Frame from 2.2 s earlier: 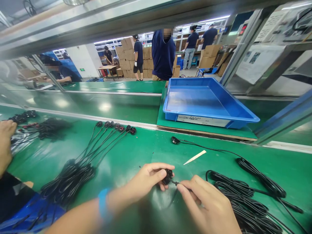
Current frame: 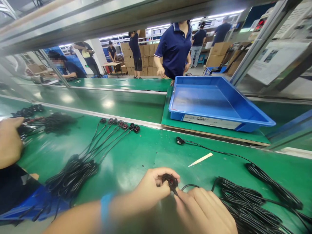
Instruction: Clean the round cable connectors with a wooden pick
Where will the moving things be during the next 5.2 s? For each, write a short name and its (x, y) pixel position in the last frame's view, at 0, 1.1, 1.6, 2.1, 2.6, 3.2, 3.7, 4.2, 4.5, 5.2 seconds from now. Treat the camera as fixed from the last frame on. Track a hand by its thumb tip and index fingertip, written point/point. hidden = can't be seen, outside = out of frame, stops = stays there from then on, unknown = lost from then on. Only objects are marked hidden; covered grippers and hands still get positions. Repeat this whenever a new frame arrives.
left hand: (172, 188)/(181, 180) (174, 184)/(180, 175) (175, 192)/(181, 182) (175, 185)/(181, 185) (175, 181)/(182, 173) (172, 177)/(181, 173) (175, 179)/(179, 175) (171, 185)/(179, 178) (172, 187)/(178, 180) (172, 188)/(177, 183)
right hand: (183, 202)/(178, 196) (181, 195)/(182, 200) (181, 196)/(182, 200) (178, 199)/(178, 198) (182, 194)/(180, 197) unknown

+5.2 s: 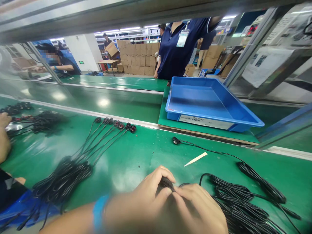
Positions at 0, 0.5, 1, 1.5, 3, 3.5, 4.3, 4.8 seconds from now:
black cable with round connector: (166, 184) (168, 196) (160, 169) (165, 175) (171, 179) (170, 181) (171, 181) (172, 179)
pointed wooden pick: (196, 159) (196, 159) (196, 159) (207, 171) (194, 180) (190, 184) (199, 188) (191, 193)
left hand: (168, 189)/(173, 183) (172, 207)/(173, 206) (170, 179)/(168, 168) (175, 184)/(173, 174) (175, 189)/(179, 173) (176, 192)/(181, 180) (175, 197)/(178, 175) (177, 195)/(176, 171)
right hand: (179, 197)/(175, 193) (178, 199)/(177, 208) (209, 164)/(196, 158) (198, 173)/(197, 167) (188, 183)/(183, 181) (183, 184)/(175, 184) (187, 187)/(185, 187) (180, 186)/(177, 187)

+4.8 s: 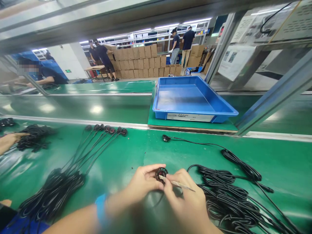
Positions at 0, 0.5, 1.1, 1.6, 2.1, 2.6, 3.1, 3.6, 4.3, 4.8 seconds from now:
black cable with round connector: (161, 174) (161, 173) (162, 177) (161, 177) (161, 179) (162, 175) (152, 172) (152, 184) (146, 183) (146, 183)
black cable with round connector: (166, 138) (166, 138) (166, 138) (166, 138) (166, 138) (166, 138) (166, 138) (166, 138) (165, 139) (162, 144)
pointed wooden pick: (177, 184) (179, 174) (180, 177) (178, 177) (177, 179) (193, 162) (174, 154) stops
left hand: (166, 189)/(165, 167) (164, 182)/(167, 167) (166, 188)/(170, 172) (164, 184)/(170, 172) (165, 188)/(171, 176) (165, 187)/(167, 168) (160, 175)/(154, 172) (156, 185)/(161, 186) (159, 157)/(160, 150) (169, 142)/(168, 135)
right hand: (168, 179)/(165, 181) (175, 174)/(171, 175) (174, 178)/(168, 180) (173, 179)/(166, 180) (174, 179)/(167, 183) (186, 165)/(182, 164) (167, 181)/(164, 177) (167, 188)/(165, 196) (238, 160)/(241, 159) (244, 158)/(239, 148)

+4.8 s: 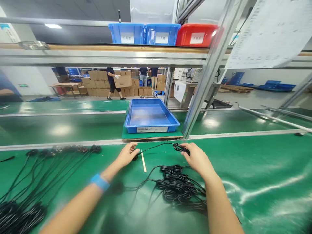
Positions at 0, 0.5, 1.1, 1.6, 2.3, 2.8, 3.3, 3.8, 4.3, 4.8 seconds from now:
black cable with round connector: (135, 155) (125, 160) (125, 169) (127, 172) (126, 170) (126, 171) (128, 172) (129, 173) stops
left hand: (139, 151)/(138, 146) (131, 167)/(129, 156) (129, 181)/(131, 162) (131, 182)/(133, 165) (127, 177)/(131, 162) (129, 180)/(132, 163) (131, 183)/(135, 164) (132, 183)/(137, 166) (134, 183)/(137, 167) (135, 182)/(137, 167)
right hand: (183, 152)/(181, 146) (179, 167)/(180, 163) (138, 177)/(136, 170) (143, 183)/(131, 175) (139, 179)/(137, 172) (140, 175)/(138, 175) (141, 180)/(141, 182) (140, 178)/(143, 185) stops

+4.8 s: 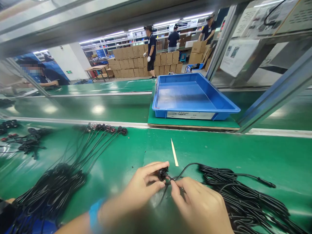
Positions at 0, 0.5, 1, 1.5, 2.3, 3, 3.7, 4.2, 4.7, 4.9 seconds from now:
black cable with round connector: (163, 173) (161, 174) (160, 175) (159, 177) (160, 177) (161, 180) (158, 177) stops
left hand: (168, 185)/(170, 165) (165, 182)/(168, 168) (162, 181)/(168, 169) (164, 177)/(169, 173) (164, 182)/(169, 169) (161, 183)/(169, 167) (159, 182)/(165, 175) (159, 181)/(165, 174) (161, 182)/(164, 175) (161, 183)/(165, 177)
right hand: (176, 182)/(180, 194) (171, 186)/(176, 199) (167, 188)/(169, 196) (167, 189)/(170, 197) (169, 186)/(173, 198) (170, 186)/(172, 194) (167, 186)/(166, 190) (167, 187)/(165, 184) (167, 184)/(166, 185) (167, 185)/(167, 190)

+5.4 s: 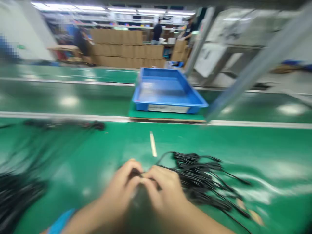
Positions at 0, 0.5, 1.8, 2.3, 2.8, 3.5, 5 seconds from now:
black cable with round connector: (135, 174) (133, 171) hidden hidden hidden (141, 169) (138, 162)
left hand: (138, 175)/(142, 175) (139, 173)/(141, 168) unknown
right hand: (144, 178)/(143, 184) (143, 179)/(142, 174) unknown

